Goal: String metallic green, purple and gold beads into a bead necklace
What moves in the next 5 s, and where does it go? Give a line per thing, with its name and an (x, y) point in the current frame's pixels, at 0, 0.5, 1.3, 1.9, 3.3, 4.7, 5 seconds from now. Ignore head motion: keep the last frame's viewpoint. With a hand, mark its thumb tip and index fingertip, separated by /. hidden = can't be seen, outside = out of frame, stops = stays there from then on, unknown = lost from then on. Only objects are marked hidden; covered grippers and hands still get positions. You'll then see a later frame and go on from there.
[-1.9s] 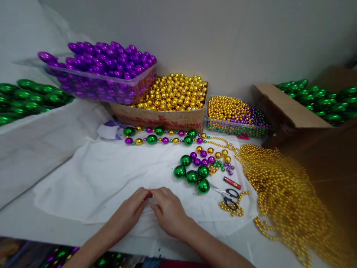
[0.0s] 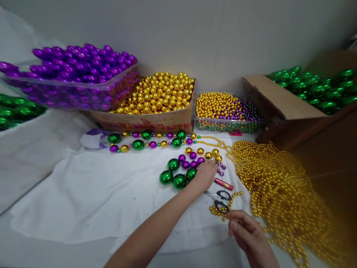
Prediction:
long beading needle: (224, 194) (218, 198) (217, 202) (223, 190) (218, 203) (216, 198) (220, 198)
small green bead: hidden (204, 173) (200, 175) (227, 204) (231, 224) (222, 216) (227, 216)
medium gold bead: (208, 156) (208, 156) (208, 156) (209, 155) (199, 176) (217, 201) (223, 204)
left hand: (213, 169)/(217, 171) (203, 175)/(205, 170) (200, 175)/(202, 171) (211, 161)/(212, 161) (197, 175)/(198, 171) (212, 200)/(213, 187) (209, 171)/(212, 173)
right hand: (231, 220)/(226, 217) (233, 223)/(231, 225) (235, 225)/(233, 229) (227, 210)/(226, 213) (236, 231)/(234, 234) (226, 224)/(224, 226) (230, 224)/(229, 226)

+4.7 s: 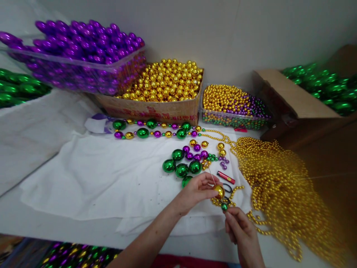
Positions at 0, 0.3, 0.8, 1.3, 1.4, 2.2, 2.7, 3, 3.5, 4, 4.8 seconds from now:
long beading needle: (218, 189) (221, 190) (231, 188) (239, 190) (239, 190) (220, 191) (220, 191) (218, 192) (215, 195) (213, 195) (211, 196)
small green bead: (224, 206) (228, 207) (236, 205) (243, 207) (243, 207) (231, 209) (231, 210) (228, 210) (227, 214) (223, 211) (219, 217)
medium gold bead: (219, 192) (224, 195) (234, 194) (242, 196) (242, 195) (225, 198) (225, 198) (222, 199) (219, 201) (216, 200) (216, 207)
small purple bead: hidden hidden hidden (228, 162) (227, 159) (208, 166) (207, 167) (204, 166) (201, 170) (204, 180) (212, 199)
left hand: (218, 190)/(217, 178) (213, 163)/(216, 165) (214, 156)/(218, 156) (225, 167)/(229, 169) (226, 167)/(229, 169) (208, 167)/(210, 166) (208, 168)/(209, 166) (204, 168)/(206, 167) (202, 171)/(203, 169) (207, 183)/(207, 179) (200, 193)/(205, 188)
right hand: (228, 213)/(225, 215) (232, 214)/(230, 215) (238, 212)/(236, 214) (245, 214)/(242, 215) (245, 214)/(242, 214) (235, 216)/(232, 217) (234, 218)/(231, 219) (232, 219)/(229, 220) (230, 221)/(227, 221) (225, 217)/(223, 221) (221, 222)/(220, 228)

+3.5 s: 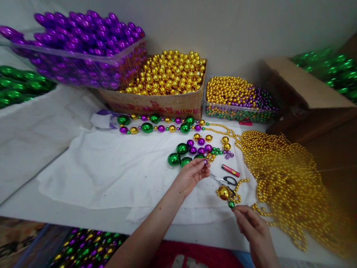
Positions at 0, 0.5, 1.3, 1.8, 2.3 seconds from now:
long beading needle: (220, 187) (218, 187) (216, 188) (215, 188) (198, 200)
small green bead: (231, 205) (227, 202) (224, 208) (224, 208) (212, 219)
medium gold bead: (224, 193) (220, 192) (220, 198) (219, 198) (205, 209)
small purple bead: (205, 162) (209, 173) (216, 190) (215, 189) (198, 201)
large green bead: (194, 174) (194, 174) (194, 174) (193, 179) (177, 173)
left hand: (206, 164)/(207, 162) (211, 175)/(212, 171) (205, 185)/(210, 180) (201, 183)/(195, 173) (171, 170)/(178, 169)
right hand: (235, 211)/(232, 211) (230, 208)/(228, 211) (226, 212)/(225, 218) (227, 215)/(225, 218) (216, 226)/(213, 232)

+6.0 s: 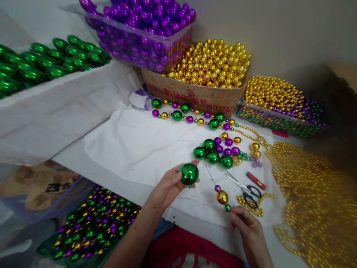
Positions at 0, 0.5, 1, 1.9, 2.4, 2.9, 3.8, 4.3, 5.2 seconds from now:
long beading needle: (216, 187) (215, 198) (209, 178) (213, 189) (210, 188) (202, 179) (193, 166) (183, 149) (194, 141)
medium gold bead: (222, 197) (224, 207) stops
small purple bead: (218, 188) (223, 203) stops
large green bead: (189, 174) (201, 183) (185, 165) (189, 168) (188, 168) (189, 169) (198, 170) (207, 172) (214, 193)
left hand: (185, 172)/(195, 165) (198, 187)/(205, 170) (180, 163)/(186, 160) (183, 164)/(187, 164) (183, 164)/(186, 164) (184, 165)/(189, 164) (190, 167)/(197, 164) (193, 155)/(198, 156) (187, 167)/(202, 156)
right hand: (230, 214)/(230, 217) (221, 190)/(217, 181) (213, 181)/(214, 184) (223, 207)/(221, 199) (217, 209)/(218, 198) (205, 192)/(201, 184) (209, 183)/(203, 181) (228, 175)/(224, 167) (207, 170)/(204, 177)

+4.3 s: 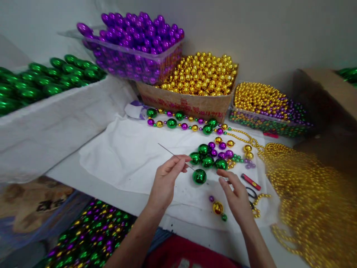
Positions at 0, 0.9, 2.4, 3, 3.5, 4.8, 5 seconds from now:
long beading needle: (176, 156) (185, 148) (215, 185) (214, 188) (211, 187) (231, 179) (215, 179)
large green bead: (199, 177) (202, 197) (204, 204) stops
small gold bead: hidden hidden (199, 167) (197, 168) (208, 185) (215, 201) (215, 201)
medium purple bead: (229, 154) (229, 154) (229, 154) (229, 154) (229, 154) (230, 151) (199, 160)
left hand: (186, 162)/(190, 162) (178, 173)/(194, 162) (199, 167)/(201, 162) (197, 168)/(198, 164) (210, 179)/(211, 183) (230, 155)/(232, 151) (200, 158)/(201, 155)
right hand: (221, 179)/(217, 172) (198, 175)/(196, 182) (231, 210)/(226, 207) (230, 214)/(226, 212) (219, 200)/(217, 196) (240, 201)/(232, 196) (229, 204)/(226, 202)

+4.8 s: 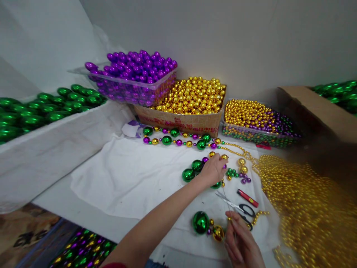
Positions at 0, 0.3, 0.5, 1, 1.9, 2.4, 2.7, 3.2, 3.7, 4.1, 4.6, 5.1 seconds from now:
long beading needle: (226, 197) (210, 197) (206, 205) (205, 206) (205, 209) (205, 210) (180, 197) (176, 192) (243, 194) (240, 196) (219, 202) (208, 211)
medium purple bead: (224, 166) (193, 178) (187, 180) (187, 180) (191, 189) (194, 196) (196, 211) (208, 215) (219, 218) stops
small green bead: hidden hidden hidden hidden hidden hidden hidden hidden hidden hidden (200, 184) (190, 184)
left hand: (224, 170)/(226, 166) (193, 176)/(195, 172) (185, 180)/(188, 174) (184, 180)/(187, 176) (188, 193)/(190, 177) (188, 197)/(193, 188) (188, 197)/(195, 199) (177, 185)/(190, 183) (226, 177)/(229, 179) (230, 172)/(232, 175) (199, 187)/(201, 181) (188, 185)/(190, 182)
right hand: (236, 222)/(227, 217) (224, 226)/(222, 224) (221, 233)/(218, 229) (223, 236)/(221, 231) (218, 236)/(217, 231) (215, 233)/(216, 228) (208, 223)/(212, 217) (194, 212)/(192, 216) (243, 215)/(239, 213) (243, 220)/(237, 221) (233, 233)/(228, 224) (224, 240)/(222, 236)

